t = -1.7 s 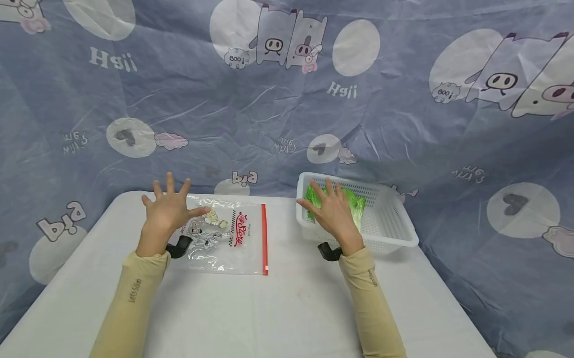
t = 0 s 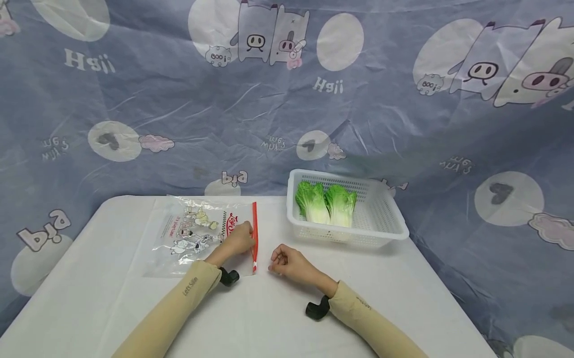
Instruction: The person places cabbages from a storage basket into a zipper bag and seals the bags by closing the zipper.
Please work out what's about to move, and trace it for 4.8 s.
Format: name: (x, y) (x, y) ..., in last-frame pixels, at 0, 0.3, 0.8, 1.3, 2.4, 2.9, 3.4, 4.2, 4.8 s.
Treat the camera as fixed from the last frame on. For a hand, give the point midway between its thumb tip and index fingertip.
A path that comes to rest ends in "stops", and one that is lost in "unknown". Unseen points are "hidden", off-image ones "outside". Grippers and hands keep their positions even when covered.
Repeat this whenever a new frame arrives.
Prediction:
clear zipper bag with red seal: (203, 237) (197, 237) (190, 235) (183, 231) (175, 233) stops
left hand: (258, 240) (253, 241) (241, 227) (224, 206) (213, 203) (219, 211) (220, 213) (222, 218) (222, 218)
right hand: (278, 265) (272, 256) (254, 232) (247, 227) (245, 232) (251, 225) (290, 206) (319, 202) (318, 205)

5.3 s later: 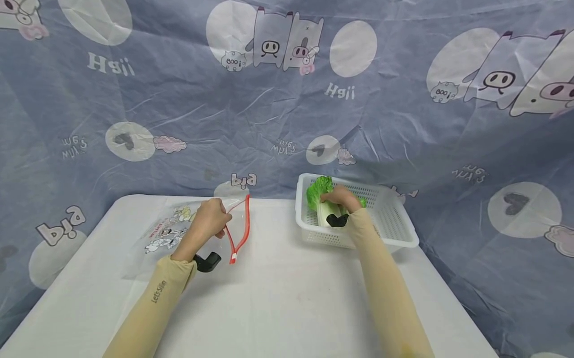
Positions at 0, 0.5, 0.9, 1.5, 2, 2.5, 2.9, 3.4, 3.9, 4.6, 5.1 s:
green and white cabbage: (322, 200) (326, 187) (320, 180) (278, 194) (258, 208) (248, 214) (241, 225) (238, 231) stops
left hand: (232, 218) (232, 216) (231, 214) (235, 216) (230, 212) (232, 209) (234, 207) (242, 205) (250, 208) (255, 215) (252, 213)
right hand: (332, 201) (339, 183) (335, 173) (289, 192) (267, 209) (257, 219) (250, 225) (246, 231) (244, 234) (246, 236) (259, 233)

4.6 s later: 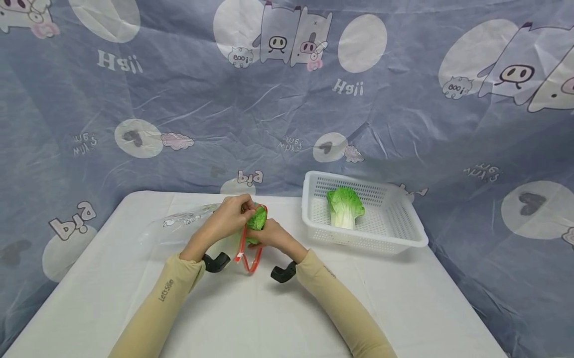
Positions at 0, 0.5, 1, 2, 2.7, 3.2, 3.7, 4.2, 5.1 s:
clear zipper bag with red seal: (199, 233) (197, 233) (199, 233) (237, 225) (250, 219) (251, 214) (248, 209) (248, 201) (241, 215)
green and white cabbage: (246, 231) (246, 232) (246, 232) (248, 221) (260, 216) (262, 213) (262, 205) (251, 200) (248, 222)
left hand: (261, 212) (259, 210) (258, 210) (244, 190) (246, 231) (241, 222) (240, 204) (219, 173) (205, 181)
right hand: (252, 234) (265, 231) (274, 225) (290, 206) (297, 192) (303, 190) (308, 188) (312, 183) (305, 174)

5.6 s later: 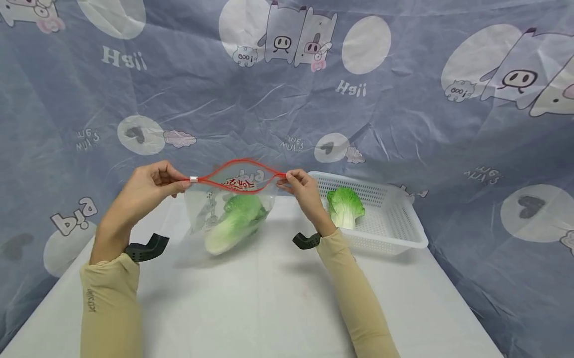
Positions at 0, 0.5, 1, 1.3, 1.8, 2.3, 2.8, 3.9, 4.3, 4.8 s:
clear zipper bag with red seal: (230, 218) (227, 229) (236, 232) (250, 239) (250, 241) (251, 243) (249, 241) (241, 236) (236, 237) (237, 239)
green and white cabbage: (236, 223) (228, 233) (237, 228) (251, 240) (252, 241) (252, 243) (250, 241) (240, 235) (231, 236) (226, 235)
green and white cabbage: (344, 208) (344, 208) (344, 208) (344, 208) (344, 208) (345, 207) (346, 200) (306, 189) (286, 203) (273, 216)
left hand: (197, 185) (226, 196) (253, 204) (269, 217) (271, 218) (273, 220) (270, 215) (265, 203) stops
right hand: (292, 176) (281, 178) (289, 186) (314, 189) (354, 198) (353, 210) (353, 201) (315, 189) (299, 200) (286, 220)

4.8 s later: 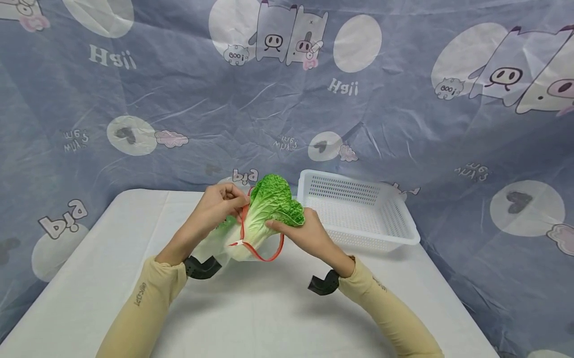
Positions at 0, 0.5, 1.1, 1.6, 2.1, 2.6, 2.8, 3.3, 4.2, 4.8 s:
clear zipper bag with red seal: (230, 239) (235, 245) (236, 251) (234, 249) (235, 248) (246, 239) (250, 235) (249, 229) (242, 216) (234, 225)
green and white cabbage: (218, 236) (220, 239) (219, 244) (214, 244) (214, 244) (226, 249) (232, 251) (233, 245) (251, 230) (248, 239)
green and white cabbage: (263, 216) (255, 231) (248, 245) (245, 246) (244, 246) (258, 232) (264, 228) (264, 222) (240, 211) (233, 221)
left hand: (255, 201) (257, 203) (263, 210) (258, 206) (256, 205) (249, 219) (249, 237) (246, 210) (219, 170) (237, 180)
right hand: (278, 219) (270, 238) (270, 249) (296, 222) (287, 224) (296, 203) (301, 200) (307, 193) (305, 193) (262, 183)

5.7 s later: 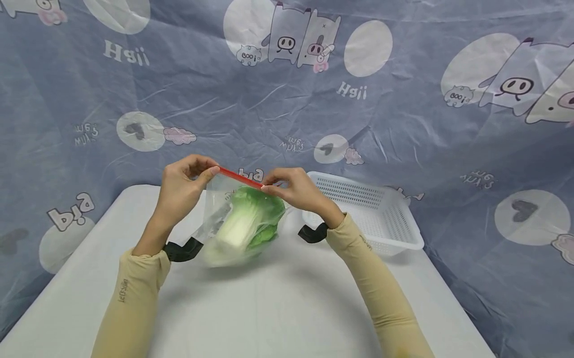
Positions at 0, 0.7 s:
clear zipper bag with red seal: (242, 221) (221, 207)
green and white cabbage: (255, 239) (229, 224)
green and white cabbage: (245, 217) (221, 203)
left hand: (224, 168) (184, 153)
right hand: (269, 190) (281, 190)

